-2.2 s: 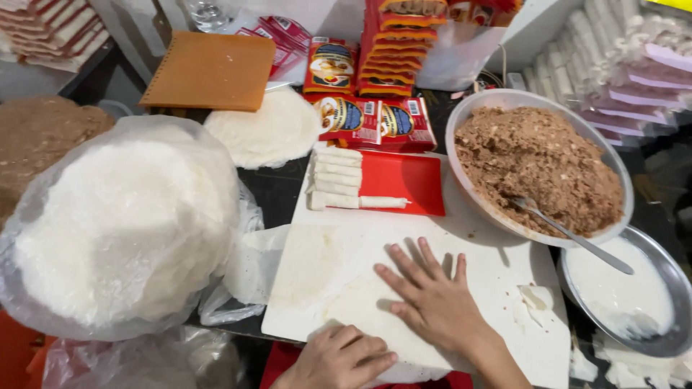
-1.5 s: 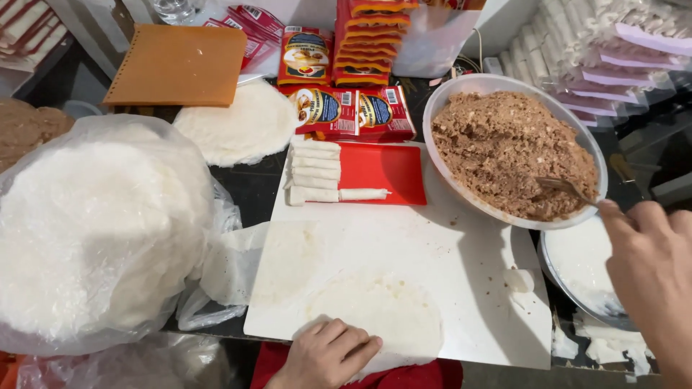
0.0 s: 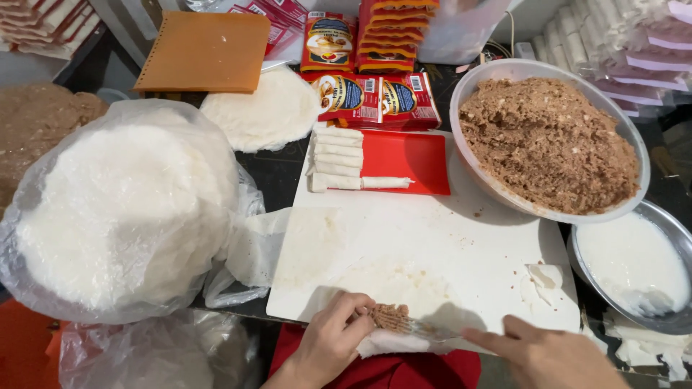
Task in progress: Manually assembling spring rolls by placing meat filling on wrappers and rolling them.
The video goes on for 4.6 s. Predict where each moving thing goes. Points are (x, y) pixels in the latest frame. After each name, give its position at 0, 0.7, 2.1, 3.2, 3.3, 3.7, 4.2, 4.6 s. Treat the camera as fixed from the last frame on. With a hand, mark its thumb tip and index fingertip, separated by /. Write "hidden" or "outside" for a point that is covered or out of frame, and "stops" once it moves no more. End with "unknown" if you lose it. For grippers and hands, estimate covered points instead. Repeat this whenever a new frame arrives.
metal fork: (438, 331) (443, 330) (557, 201) stops
thin spring roll wrapper: (398, 303) (395, 304) (389, 299) (392, 293) (392, 294) (395, 285) (400, 282) (403, 270)
left hand: (364, 314)/(361, 319) (363, 308)/(391, 301) (356, 323)/(353, 315) (383, 327)/(394, 286) (387, 322)/(394, 285) (389, 302)/(372, 296) (382, 281)/(380, 278) (376, 260)/(380, 266)
right hand: (513, 358)/(465, 327) (501, 342)/(466, 326) (393, 329)/(371, 309) (407, 333)/(404, 323) (405, 331)/(407, 304) (401, 318)/(406, 299) (416, 309)/(416, 285) (425, 294)/(412, 269)

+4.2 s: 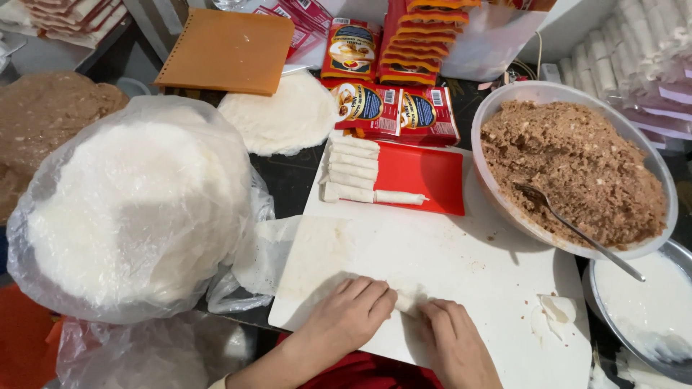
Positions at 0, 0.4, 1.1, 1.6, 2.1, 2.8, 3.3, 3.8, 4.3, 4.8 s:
thin spring roll wrapper: (408, 301) (413, 289) (409, 182) (398, 188) stops
thin spring roll wrapper: (294, 256) (294, 256) (294, 256) (282, 252) (385, 327) (415, 321) (413, 314) (390, 329) (383, 320) (379, 318)
left hand: (390, 299)/(389, 296) (386, 277)/(389, 283) (351, 201)/(333, 176) (335, 295)/(324, 269) (383, 283)/(375, 257) (384, 276)/(380, 244) (412, 362)/(417, 341) (387, 346)/(399, 351) (391, 350)/(391, 355) (399, 353)/(388, 349)
right hand: (422, 329)/(424, 304) (432, 315)/(421, 288) (432, 191)/(420, 177) (414, 228)/(401, 197) (444, 288)/(453, 294) (523, 316)/(536, 285) (682, 334)/outside (446, 331)/(436, 280) (413, 294)/(407, 248) (366, 330)/(351, 282)

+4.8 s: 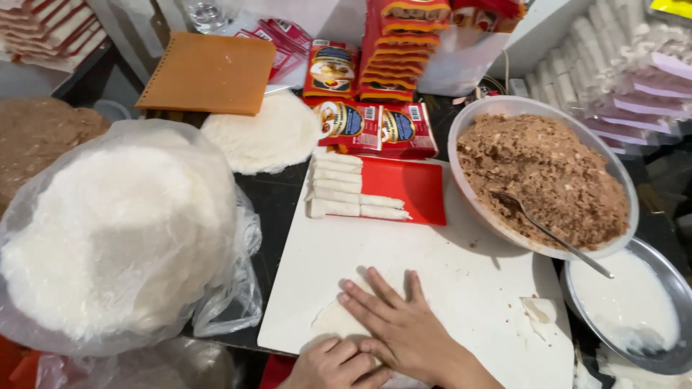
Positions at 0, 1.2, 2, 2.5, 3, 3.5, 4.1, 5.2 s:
metal fork: (552, 236) (511, 175) (410, 353) (419, 350) (420, 330) (553, 220) (561, 250) (561, 250)
thin spring roll wrapper: (368, 330) (383, 331) (381, 328) (386, 328) (385, 338) (404, 312) (387, 321) (394, 317)
left hand: (390, 365)/(379, 361) (382, 354)/(386, 366) (359, 346)/(361, 335) (361, 332)/(378, 328) (381, 370)/(375, 377) (396, 311)/(382, 298) (372, 353)/(373, 351) (396, 351)/(393, 345)
right hand: (358, 344)/(340, 297) (532, 184)/(517, 170) outside/(439, 351) (493, 378)/(448, 345) (494, 379)/(446, 336) (602, 275)/(582, 236) (398, 368)/(406, 352) (429, 357)/(411, 340)

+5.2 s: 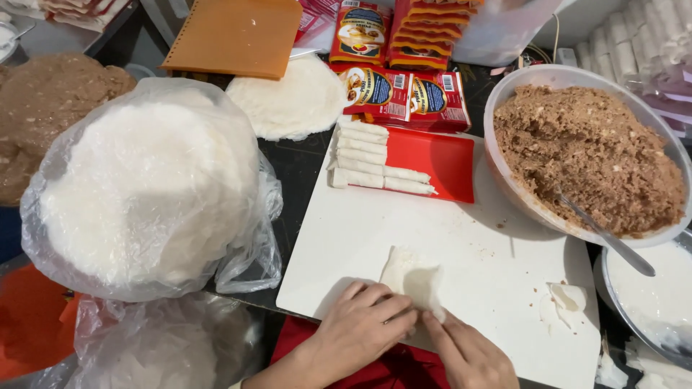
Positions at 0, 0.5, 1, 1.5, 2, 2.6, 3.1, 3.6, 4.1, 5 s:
thin spring roll wrapper: (413, 290) (412, 283) (411, 273) (419, 261) (410, 245) (406, 161) (411, 164) stops
stack of round wrappers: (287, 98) (287, 98) (287, 98) (287, 98) (287, 98) (287, 98) (283, 91) (430, 254) (432, 292) (408, 317)
left hand: (413, 323)/(410, 317) (404, 301)/(404, 297) (395, 271)/(392, 265) (388, 252)/(400, 249) (397, 263)/(398, 230) (348, 178)/(340, 150) (298, 105)/(294, 104) (352, 205)/(369, 200) (388, 292)/(400, 294) (385, 294)/(383, 290)
right hand: (446, 332)/(428, 314) (423, 310)/(418, 303) (435, 297)/(427, 270) (443, 283)/(431, 258) (442, 272)/(424, 239) (444, 181)/(418, 157) (431, 231)/(414, 210) (471, 252)/(507, 206) (393, 322)/(415, 289) (429, 285)/(431, 285)

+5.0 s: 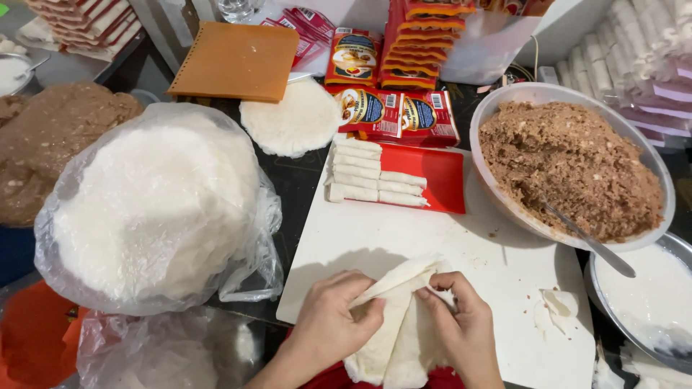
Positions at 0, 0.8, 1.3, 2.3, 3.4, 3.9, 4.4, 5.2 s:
stack of round wrappers: (402, 322) (301, 228) (292, 235) stops
thin spring roll wrapper: hidden (543, 308) (408, 291) (396, 303) (403, 324) (437, 301) (448, 326) (431, 287)
thin spring roll wrapper: hidden hidden hidden hidden hidden (351, 289) (293, 235) (293, 235)
left hand: (380, 300)/(377, 297) (321, 231)/(283, 181) (382, 303)/(381, 274) (366, 312)/(365, 269) (362, 292)/(359, 297) (321, 249)/(329, 247) (417, 320)/(423, 277) (400, 362)/(401, 317)
right hand: (423, 292)/(425, 292) (583, 279)/(585, 284) (392, 311)/(382, 311) (405, 318)/(400, 315) (430, 291)/(433, 296) (466, 290)/(473, 303) (490, 322)/(491, 310) (406, 376)/(415, 332)

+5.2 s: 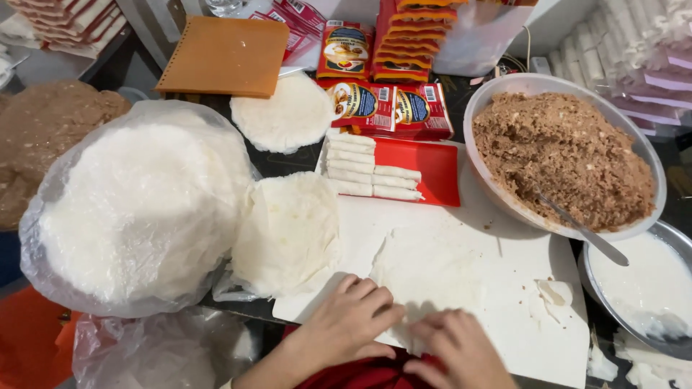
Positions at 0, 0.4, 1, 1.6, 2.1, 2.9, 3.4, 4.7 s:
metal fork: (581, 228) (581, 228) (581, 228) (581, 228) (581, 228) (581, 228) (581, 228) (581, 126)
thin spring roll wrapper: (427, 281) (414, 290) (415, 302) (416, 318) (399, 309) (407, 302) (398, 309) (410, 300)
left hand: (398, 356)/(397, 312) (418, 338)/(432, 326) (413, 328)/(424, 336) (402, 323)/(405, 336) (406, 330)/(418, 338) (411, 346)/(427, 333) (413, 353)/(421, 349) (380, 325)/(395, 334)
right hand: (403, 369)/(412, 326) (442, 363)/(437, 334) (668, 308)/(647, 320) (471, 320)/(455, 273) (417, 286)/(407, 244) (664, 317)/(648, 325) (442, 304)/(429, 263) (626, 161)/(598, 135)

